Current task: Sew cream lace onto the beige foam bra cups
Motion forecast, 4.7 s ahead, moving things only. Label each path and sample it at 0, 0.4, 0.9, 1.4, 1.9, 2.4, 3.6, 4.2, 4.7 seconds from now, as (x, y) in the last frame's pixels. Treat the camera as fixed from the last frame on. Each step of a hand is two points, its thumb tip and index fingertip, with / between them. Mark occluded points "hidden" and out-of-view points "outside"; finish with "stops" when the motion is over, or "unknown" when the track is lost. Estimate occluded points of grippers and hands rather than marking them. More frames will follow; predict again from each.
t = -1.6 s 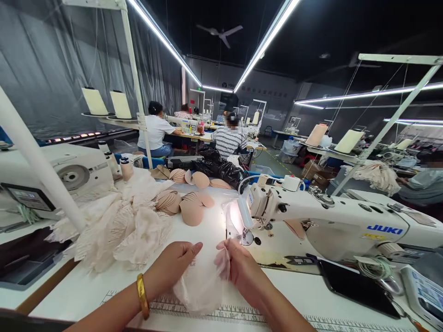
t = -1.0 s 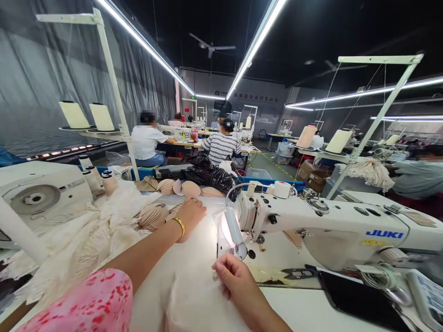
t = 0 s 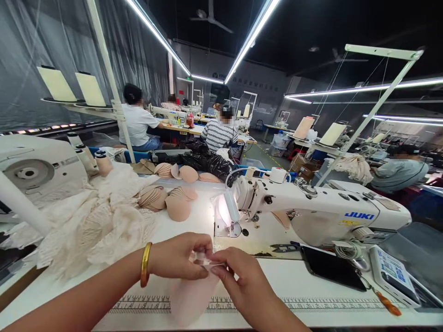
cream lace piece: (194, 290) (209, 239) (227, 239) (229, 236) (229, 238) (229, 237) (226, 229) (204, 238) (209, 273)
beige foam bra cup: (194, 290) (211, 233) (230, 232) (231, 229) (231, 230) (231, 228) (227, 223) (216, 237) (210, 278)
left hand: (205, 276)/(207, 263) (200, 246)/(199, 254) (216, 236)/(219, 246) (226, 242)/(224, 250) (226, 237)/(223, 247) (227, 236)/(224, 246) (225, 227)/(229, 231) (228, 290)/(231, 276) (212, 261)/(218, 250)
right hand: (217, 266)/(209, 263) (226, 242)/(217, 248) (243, 240)/(234, 242) (242, 247)/(236, 249) (243, 244)/(231, 239) (242, 243)/(231, 236) (244, 240)/(234, 232) (222, 239)/(227, 229) (230, 253)/(218, 242)

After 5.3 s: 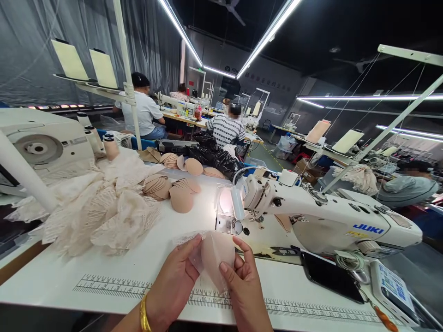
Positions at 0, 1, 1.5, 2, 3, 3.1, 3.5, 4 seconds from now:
cream lace piece: (208, 258) (225, 276) (229, 269) (232, 264) (228, 252) (228, 250) (228, 246) (230, 241)
beige foam bra cup: (217, 258) (228, 252) (229, 247) (232, 242) (229, 233) (230, 232) (228, 226) (229, 224)
left hand: (206, 234)/(209, 238) (217, 265)/(216, 274) (210, 260)/(220, 265) (214, 253)/(225, 259) unknown
right hand: (223, 261)/(233, 239) (238, 243)/(232, 248) (244, 238)/(236, 241) (246, 235)/(236, 232) (249, 236)/(238, 234) (249, 237)/(238, 236) (251, 237)/(240, 236) (252, 226)/(245, 225)

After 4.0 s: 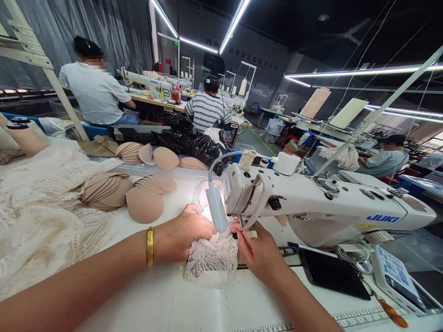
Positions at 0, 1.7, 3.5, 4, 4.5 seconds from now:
cream lace piece: (211, 258) (212, 240) (209, 235) (212, 241) (214, 243)
beige foam bra cup: (210, 234) (210, 240) (207, 237) (212, 244) (214, 246)
right hand: (240, 233)/(232, 232) (226, 245)/(219, 234) (239, 234)/(233, 232) (234, 244)/(227, 241) (229, 248)/(220, 250)

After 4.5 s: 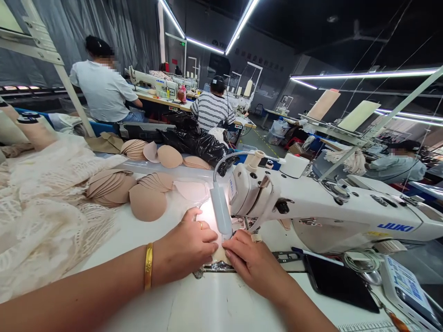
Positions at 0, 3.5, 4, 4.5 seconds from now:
cream lace piece: hidden outside (74, 251) (151, 231)
black thread snips: (285, 257) hidden (223, 244) (278, 253)
left hand: (211, 248)/(207, 254) outside unknown

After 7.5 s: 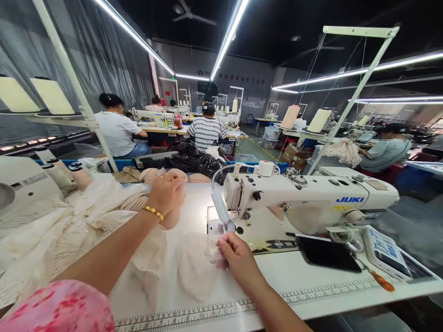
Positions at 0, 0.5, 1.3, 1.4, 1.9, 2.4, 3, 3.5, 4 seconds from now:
cream lace piece: (197, 263) (202, 281) (203, 227) (197, 226) (221, 239) (221, 239) (217, 235) (213, 231) (213, 228)
beige foam bra cup: (176, 181) (201, 252) (205, 229) (205, 234) (222, 237) (222, 238) (222, 236) (221, 233) (221, 231)
left hand: (185, 181)/(185, 184) (189, 244)/(183, 249) (193, 238)/(190, 250) (195, 246)/(196, 255) (213, 239)/(213, 249) (217, 241)/(212, 244) (217, 239)/(214, 249) (219, 239)/(225, 242) (221, 240)/(225, 242)
right hand: (218, 237)/(220, 249) (222, 243)/(219, 247) (226, 240)/(212, 244) (222, 239)/(215, 246) (235, 240)/(225, 243) (237, 241)/(226, 243) (237, 241)/(226, 243) (237, 240)/(226, 240) (238, 240)/(228, 240)

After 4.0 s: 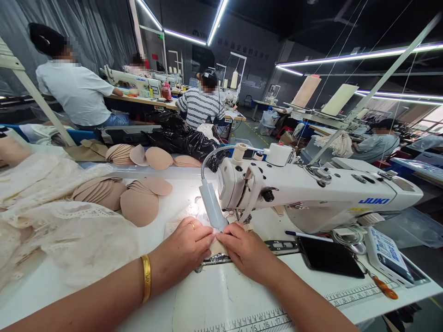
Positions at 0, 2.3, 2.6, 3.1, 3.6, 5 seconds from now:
cream lace piece: (199, 226) (196, 208) (200, 245) (156, 311) outside (196, 319)
beige foam bra cup: (209, 232) (202, 219) (201, 246) (166, 308) outside (203, 323)
right hand: (230, 242)/(217, 243) (231, 238)/(220, 237) (205, 249)/(207, 231) (189, 306)/(197, 267) (209, 308)/(205, 263) (225, 295)/(224, 255)

